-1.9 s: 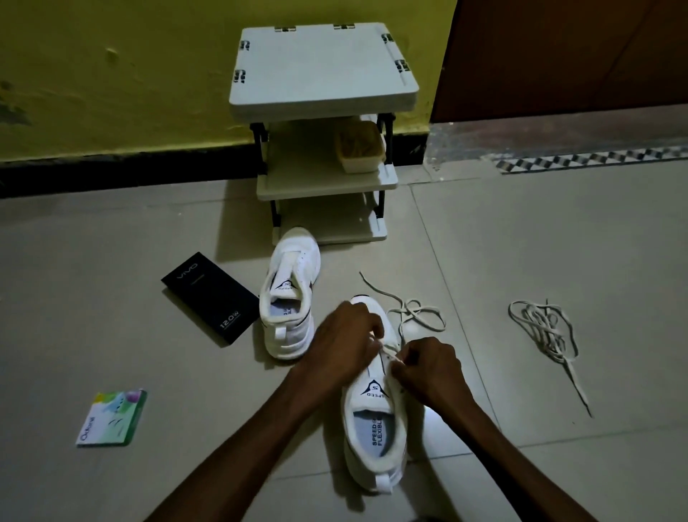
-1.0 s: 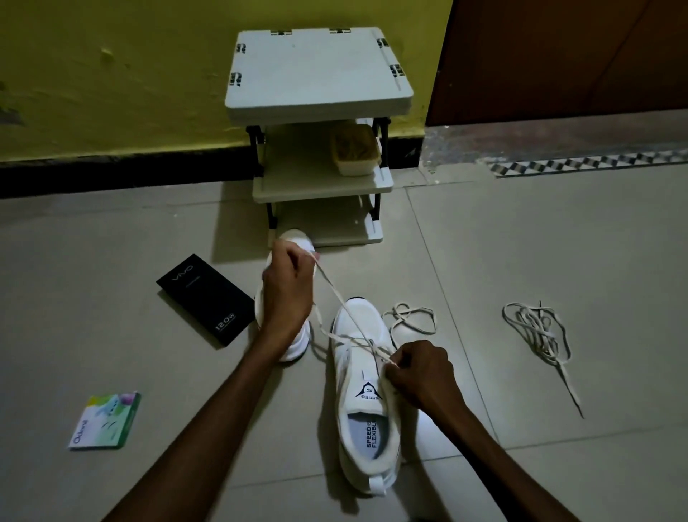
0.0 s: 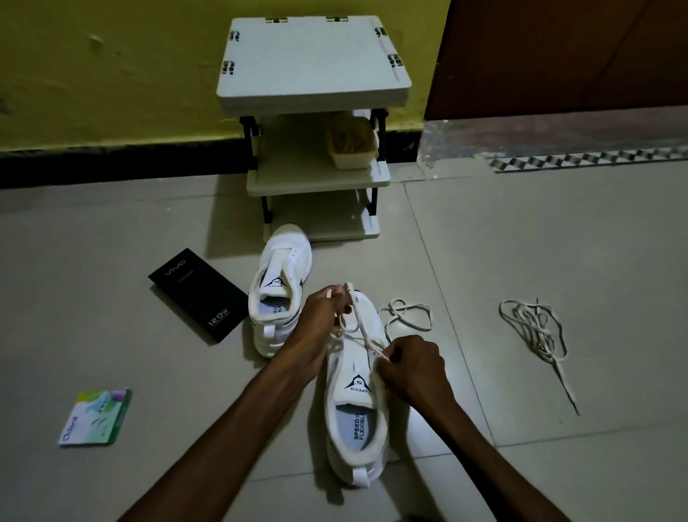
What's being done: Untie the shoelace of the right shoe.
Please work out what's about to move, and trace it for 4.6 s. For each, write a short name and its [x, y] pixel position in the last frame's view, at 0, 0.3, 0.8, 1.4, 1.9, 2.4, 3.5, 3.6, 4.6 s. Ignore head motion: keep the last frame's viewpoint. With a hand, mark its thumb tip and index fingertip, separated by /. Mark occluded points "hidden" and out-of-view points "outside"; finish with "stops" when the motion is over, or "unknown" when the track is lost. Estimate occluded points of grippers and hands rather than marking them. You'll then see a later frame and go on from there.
off-white old shoelace: [363, 332] [359, 334] [375, 335] [377, 328] [377, 282] [369, 322] [364, 338] [365, 341] [370, 348]
left hand: [346, 292]/[355, 299] [330, 284]/[327, 294] [331, 309]/[321, 299] [368, 350]/[353, 311] [372, 353]/[358, 313] [368, 350]/[353, 311] [370, 350]/[359, 314] [369, 353]/[356, 314] [368, 358]/[354, 315]
right hand: [381, 360]/[385, 365] [396, 364]/[396, 368] [371, 350]/[383, 366] [383, 332]/[381, 336] [406, 230]/[402, 227] [364, 322]/[372, 338] [358, 337]/[372, 342] [361, 343]/[371, 341] [372, 337]/[393, 363]

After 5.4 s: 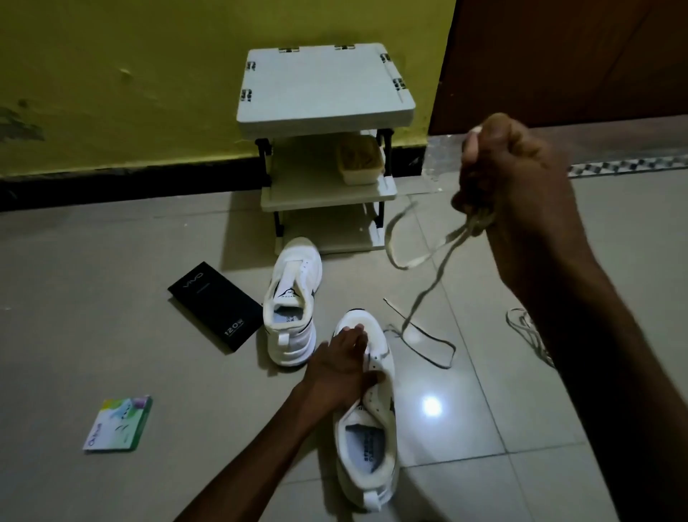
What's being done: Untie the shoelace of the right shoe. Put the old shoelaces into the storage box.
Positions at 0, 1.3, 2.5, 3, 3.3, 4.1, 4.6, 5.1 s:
white sneaker: [365, 410] [368, 389] [391, 323] [355, 298] [353, 293] [379, 283] stops
white sneaker: [291, 301] [291, 301] [291, 301] [301, 297] [305, 297] [299, 303] stops
off-white old shoelace: [443, 258] [404, 333] [538, 324] stops
small white plastic box: [360, 161] [360, 161] [360, 161] [360, 161] [360, 161] [360, 166] [404, 279] [453, 344]
translucent yellowish box lid: [360, 152] [360, 152] [360, 152] [360, 152] [360, 152] [361, 155] [405, 270] [459, 338]
bundle of new white shoelaces: hidden hidden hidden hidden hidden hidden [399, 279] [450, 347]
left hand: [381, 368]/[364, 322] [409, 406]/[381, 349] [376, 283]/[369, 275] [325, 311]/[299, 284] [333, 307]/[304, 281] [342, 157]/[340, 160] [407, 254]/[408, 248] [452, 312]/[446, 328]
right hand: [486, 123]/[462, 160] [415, 342]/[410, 340] [379, 371]/[394, 308] [352, 345]/[366, 278] [349, 341]/[367, 274] [371, 161]/[380, 169] [423, 253]/[421, 246] [456, 317]/[464, 294]

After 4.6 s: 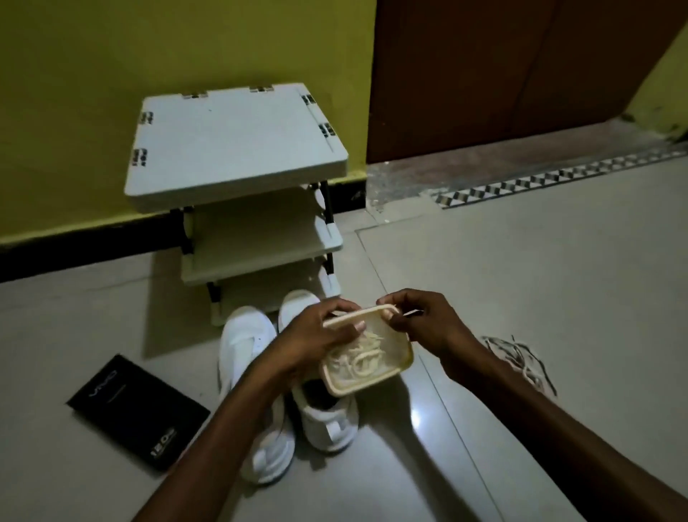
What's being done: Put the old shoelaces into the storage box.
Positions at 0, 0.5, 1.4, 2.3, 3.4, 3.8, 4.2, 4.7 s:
small white plastic box: [365, 353] [433, 424] [414, 410] [402, 383] [392, 391] [425, 390] [423, 393] [430, 399]
translucent yellowish box lid: [365, 350] [437, 423] [421, 411] [428, 383] [389, 334] stops
bundle of new white shoelaces: [360, 356] [455, 451] [446, 441] [432, 413] [422, 419] [462, 417] [464, 421] [482, 430]
left hand: [366, 326]/[365, 315] [426, 387]/[422, 404] [389, 350]/[439, 374] [381, 333]/[420, 356] [360, 355]/[393, 357] [397, 350]/[433, 362] [407, 347]/[433, 363] [413, 354]/[441, 374]
right hand: [383, 319]/[379, 310] [431, 390]/[435, 361] [440, 373]/[438, 364] [452, 346]/[441, 338] [472, 369]/[478, 341] [498, 370]/[498, 353] [435, 441]/[417, 372] [447, 431]/[441, 421]

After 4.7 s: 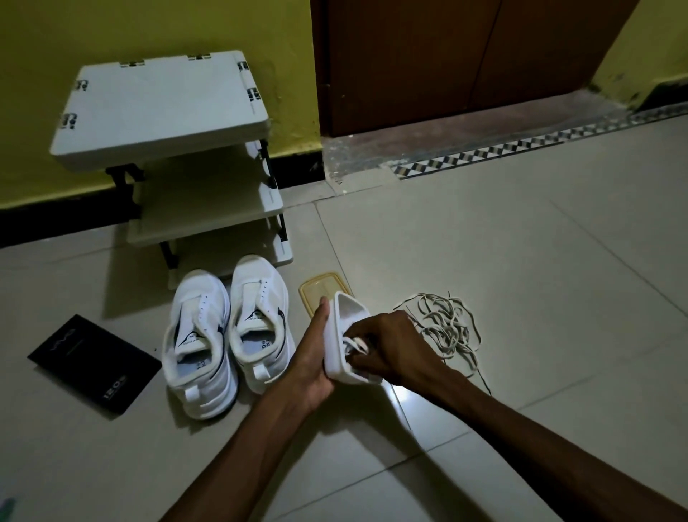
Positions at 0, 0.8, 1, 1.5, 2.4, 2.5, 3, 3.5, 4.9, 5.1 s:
off-white old shoelace: [439, 326] [439, 326] [439, 326] [427, 311] [358, 331] [344, 325] [309, 322] [307, 315] [290, 306] [274, 308]
off-white old shoelace: [451, 329] [451, 329] [451, 329] [442, 307] [353, 337] [340, 331] [300, 329] [299, 319] [285, 309] [267, 309]
small white plastic box: [348, 338] [341, 330] [337, 332] [346, 337] [344, 334] [344, 330] [317, 326] [312, 314] [296, 307] [281, 307]
bundle of new white shoelaces: [355, 344] [368, 259] [368, 258] [373, 263] stops
left hand: [331, 298]/[360, 317] [317, 292]/[341, 307] [311, 296]/[335, 309] [325, 301]/[353, 317] [326, 281]/[360, 296] [325, 285]/[360, 296] [298, 300]/[333, 301] [282, 290]/[322, 288] [261, 282]/[299, 278] [246, 283]/[281, 276]
right hand: [356, 362]/[351, 353] [371, 267]/[376, 263] [378, 271]/[378, 243] [395, 328]/[430, 298] [350, 305]/[344, 306] [339, 292]/[336, 293] [316, 342]/[304, 328] [326, 361]/[342, 315] [346, 273]/[352, 267] [322, 309]/[363, 286]

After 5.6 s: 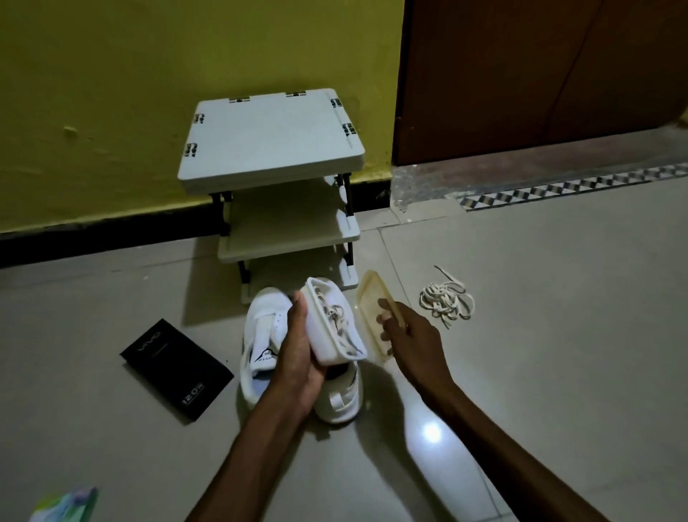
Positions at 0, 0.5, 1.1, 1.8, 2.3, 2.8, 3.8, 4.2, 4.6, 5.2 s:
off-white old shoelace: [339, 322] hidden hidden [344, 312] [342, 320] [324, 327] hidden hidden hidden hidden
off-white old shoelace: [341, 326] hidden hidden [347, 316] [344, 326] [325, 331] hidden hidden hidden hidden
small white plastic box: [333, 322] [332, 330] [329, 327] [341, 325] [340, 328] [324, 333] [342, 340] [342, 337] [343, 357] [327, 320]
translucent yellowish box lid: [380, 313] [321, 310] [323, 304] [340, 298] [337, 293] [328, 308] [341, 336] [339, 336] [341, 356] [325, 316]
left hand: [303, 293]/[327, 294] [313, 300]/[349, 312] [334, 306]/[348, 300] [340, 313]/[335, 279] [339, 321]/[323, 290] [320, 329]/[322, 316] [318, 312]/[327, 300] [324, 316]/[317, 311] [307, 291]/[325, 314] [275, 276]/[293, 294]
right hand: [389, 314]/[378, 313] [339, 332]/[344, 300] [344, 324]/[344, 297] [360, 316]/[354, 290] [358, 313]/[351, 288] [345, 333]/[347, 295] [329, 359]/[339, 318] [383, 309]/[367, 315] [387, 290]/[373, 337] [364, 289]/[367, 319]

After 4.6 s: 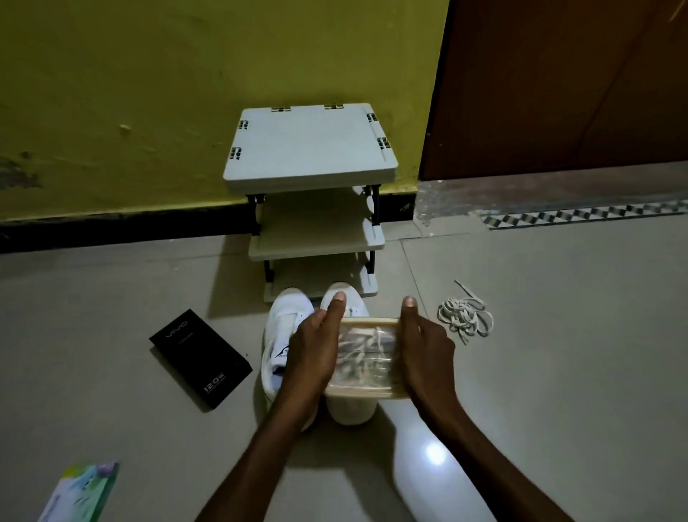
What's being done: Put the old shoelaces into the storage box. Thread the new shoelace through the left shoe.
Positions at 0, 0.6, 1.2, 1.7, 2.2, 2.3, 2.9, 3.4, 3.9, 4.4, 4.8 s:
white sneaker: [282, 347] [282, 347] [282, 347] [282, 347] [282, 366] [282, 381] [294, 447] [281, 406] stops
small white plastic box: [365, 358] [351, 322] [352, 217] stops
translucent yellowish box lid: [365, 356] [351, 319] [352, 208] stops
bundle of new white shoelaces: [464, 315] [464, 315] [464, 315] [464, 315] [464, 315] [464, 315] [464, 315] [464, 315] [468, 314] [492, 377] [522, 361]
left hand: [336, 292]/[350, 316] [305, 276]/[321, 295] [290, 275]/[299, 268] [298, 280]/[302, 272] [268, 366]/[274, 334] [269, 379]/[274, 347] [293, 414]/[294, 389] [421, 328]/[430, 326] [424, 324]/[431, 323] [450, 359]/[471, 337] [466, 348]/[460, 350]
right hand: [413, 297]/[396, 342] [389, 295]/[390, 325] [367, 222]/[365, 227] [367, 260]/[361, 262] [296, 354]/[294, 340] [299, 371]/[297, 360] [320, 420]/[323, 410] [460, 336]/[458, 332] [461, 342]/[455, 324] [494, 381]/[481, 375] [504, 375]/[497, 363]

